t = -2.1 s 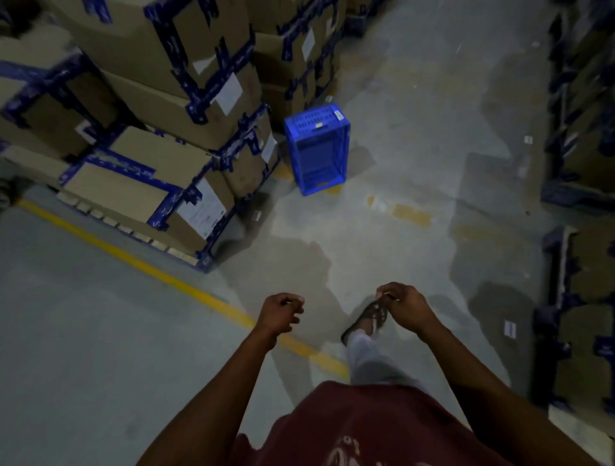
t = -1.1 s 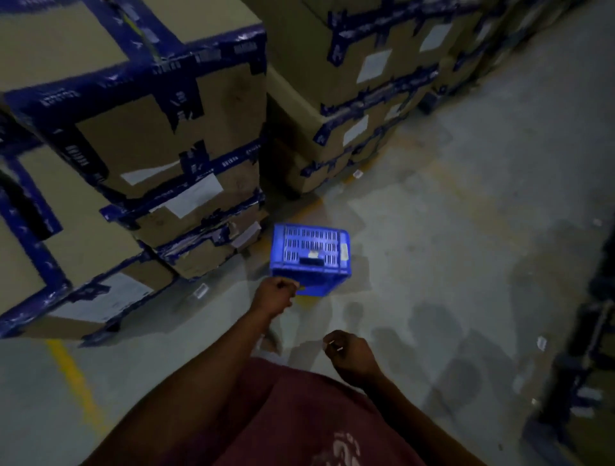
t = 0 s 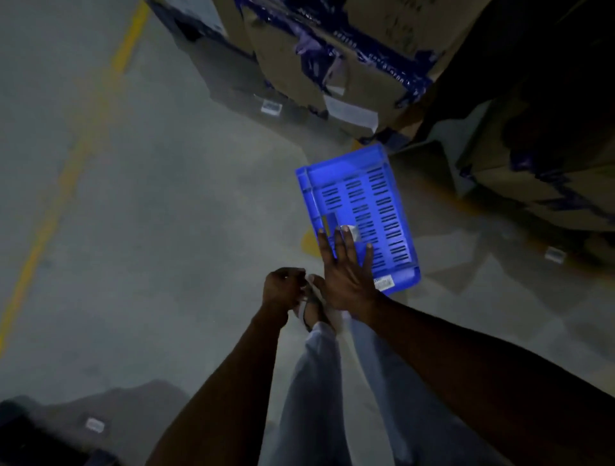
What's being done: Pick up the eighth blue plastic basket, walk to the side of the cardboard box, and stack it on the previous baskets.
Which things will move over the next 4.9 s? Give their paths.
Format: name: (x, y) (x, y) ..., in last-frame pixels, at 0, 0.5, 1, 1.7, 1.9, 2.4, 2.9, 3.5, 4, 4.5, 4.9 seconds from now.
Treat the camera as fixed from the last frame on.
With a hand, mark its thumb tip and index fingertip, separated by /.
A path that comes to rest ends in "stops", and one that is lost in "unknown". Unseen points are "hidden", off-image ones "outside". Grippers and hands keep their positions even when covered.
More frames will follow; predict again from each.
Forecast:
blue plastic basket: (358, 217) (404, 205) (400, 204) (336, 220) (292, 245) (19, 385) outside outside outside outside outside
left hand: (297, 274)/(305, 277) (341, 249)/(330, 250) (345, 225)/(332, 227) (222, 291)/(207, 297) (101, 424)/(58, 415) outside outside outside outside outside unknown
right hand: (308, 277)/(323, 232) (431, 230)/(442, 193) (441, 221)/(457, 184) (546, 223)/(541, 157) (505, 233)/(496, 173) outside outside outside outside outside unknown

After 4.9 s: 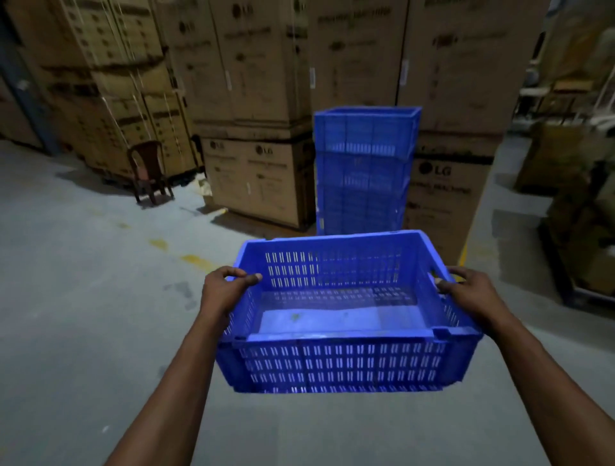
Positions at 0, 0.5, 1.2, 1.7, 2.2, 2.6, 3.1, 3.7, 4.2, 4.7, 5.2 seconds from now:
blue plastic basket: (344, 315) (333, 146) (354, 71) (362, 85) (362, 84) (369, 87) (372, 88) (363, 87) (351, 87) (350, 88) (364, 88)
left hand: (262, 278)/(245, 280) (274, 103)/(269, 111) (318, 33)/(315, 40) (338, 56)/(334, 60) (343, 68)/(340, 73) (355, 67)/(342, 75) (363, 69)/(348, 76) (348, 68)/(334, 75) (328, 70)/(320, 75) (343, 68)/(327, 75) (343, 65)/(334, 74)
right hand: (435, 282)/(439, 273) (409, 119)/(415, 113) (404, 41)/(410, 47) (404, 56)/(411, 63) (388, 60)/(398, 71) (404, 60)/(411, 69) (404, 58)/(419, 72) (387, 62)/(405, 70) (367, 61)/(383, 70) (391, 59)/(397, 72) (387, 53)/(399, 68)

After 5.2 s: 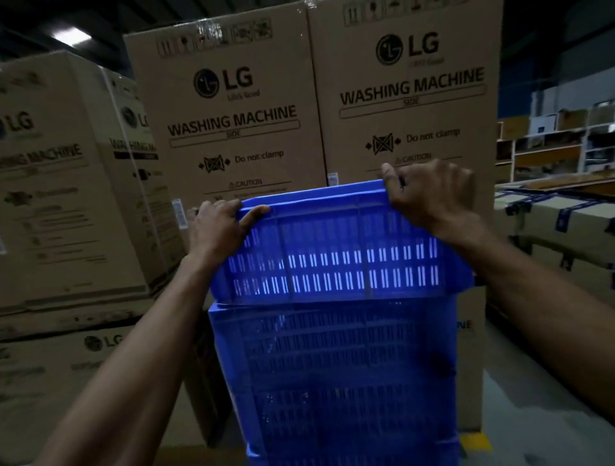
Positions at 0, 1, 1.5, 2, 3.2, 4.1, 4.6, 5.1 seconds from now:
blue plastic basket: (338, 246) (344, 242) (322, 244) (299, 259) (331, 248) (318, 244) (318, 244) (325, 248)
left hand: (266, 202)/(241, 222) (295, 215)/(256, 237) (269, 209)/(228, 221) (260, 217)/(202, 234) (268, 211)/(231, 228) (253, 216)/(220, 233) (241, 216)/(205, 231) (258, 211)/(217, 230)
right hand: (386, 164)/(412, 191) (412, 161)/(433, 195) (386, 166)/(404, 196) (365, 172)/(380, 200) (403, 163)/(413, 196) (381, 167)/(394, 196) (367, 171)/(398, 196) (388, 162)/(413, 194)

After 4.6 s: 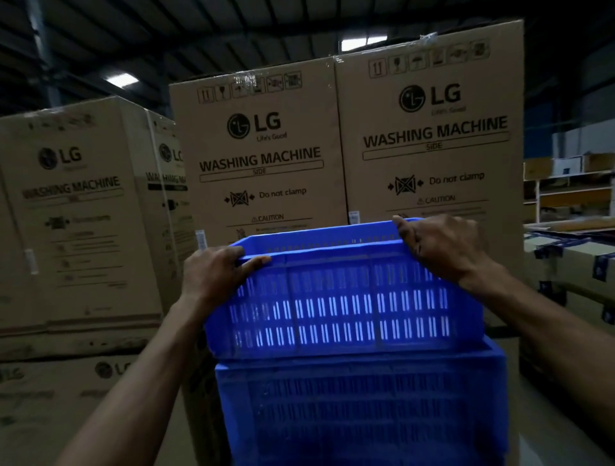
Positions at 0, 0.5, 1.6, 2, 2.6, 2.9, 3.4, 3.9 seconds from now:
blue plastic basket: (342, 290) (350, 296) (349, 295) (357, 291) (348, 290) (354, 290) (355, 294) (348, 294)
left hand: (266, 258)/(229, 270) (284, 254)/(241, 271) (276, 254)/(243, 270) (287, 253)/(255, 268) (259, 262)/(240, 255) (266, 284)/(238, 252) (270, 293)/(238, 252) (273, 303)/(244, 260)
right hand: (396, 220)/(427, 245) (417, 210)/(442, 243) (414, 215)/(432, 244) (436, 215)/(447, 238) (410, 248)/(416, 235) (415, 257)/(435, 220) (420, 265)/(443, 228) (414, 293)/(437, 253)

